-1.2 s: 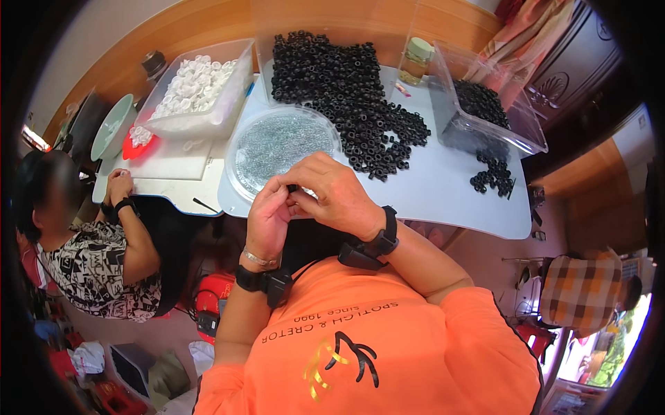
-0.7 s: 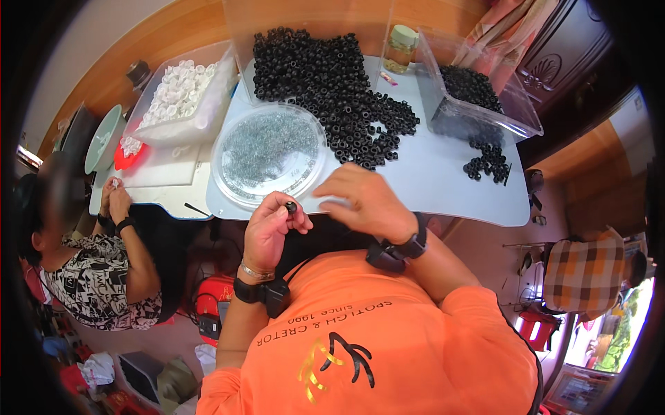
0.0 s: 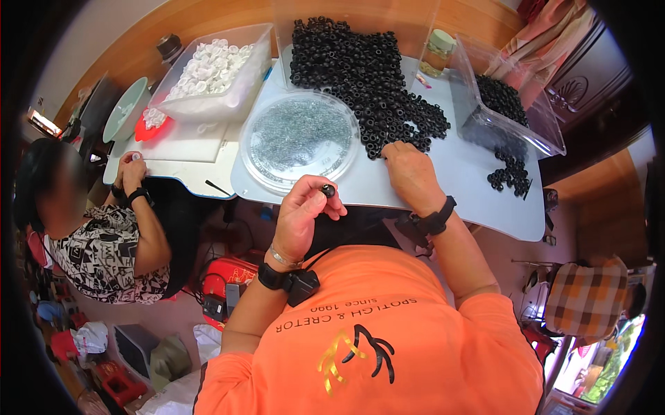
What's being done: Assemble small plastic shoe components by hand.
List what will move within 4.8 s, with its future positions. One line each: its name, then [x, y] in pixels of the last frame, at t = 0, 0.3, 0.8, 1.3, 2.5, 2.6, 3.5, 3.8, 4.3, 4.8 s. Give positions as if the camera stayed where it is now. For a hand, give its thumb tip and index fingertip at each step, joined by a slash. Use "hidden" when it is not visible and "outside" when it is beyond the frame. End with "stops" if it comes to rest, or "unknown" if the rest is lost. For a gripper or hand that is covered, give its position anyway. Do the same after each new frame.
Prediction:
black plastic ring housing: [328, 191] [331, 196] [334, 197] [337, 196] [337, 194] [338, 193] [311, 163] [287, 174] [279, 187] [296, 180]
small black plastic insert ring: hidden hidden [341, 185] [342, 186] [338, 184] [339, 184] [334, 156] [332, 142] [323, 145] [314, 149]
left hand: [321, 193]/[330, 190] [324, 199]/[332, 194] [331, 201]/[336, 193] [334, 201]/[339, 195] [325, 186]/[344, 194] [327, 188]/[345, 196] [300, 162]/[318, 168] [274, 172]/[292, 178] [268, 185]/[287, 186] [285, 178]/[304, 183]
right hand: [394, 161]/[390, 158] [390, 154]/[389, 152] [346, 181]/[339, 180] [346, 181]/[341, 180] [341, 202]/[345, 178] [343, 200]/[345, 179] [353, 165]/[346, 158] [356, 153]/[352, 149] [339, 137]/[336, 138] [320, 150]/[318, 147]

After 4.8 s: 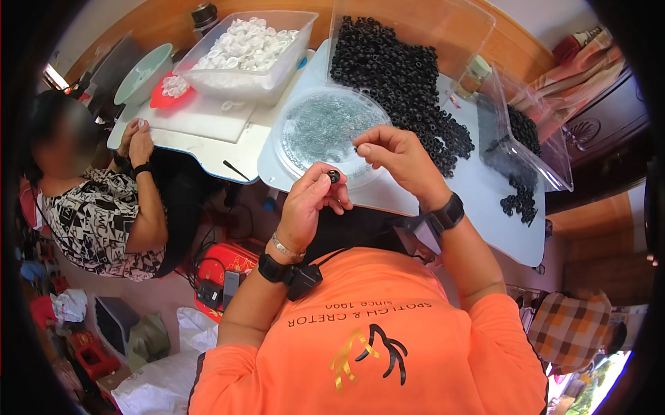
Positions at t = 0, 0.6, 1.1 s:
black plastic ring housing: [334, 176] [357, 191] [362, 197]
small black plastic insert ring: [356, 148] [370, 176] [370, 187]
left hand: [323, 172]/[341, 180] [347, 186]/[364, 196] [354, 192]/[367, 199]
right hand: [362, 150]/[358, 147] [377, 177]/[364, 172] [379, 190]/[374, 183]

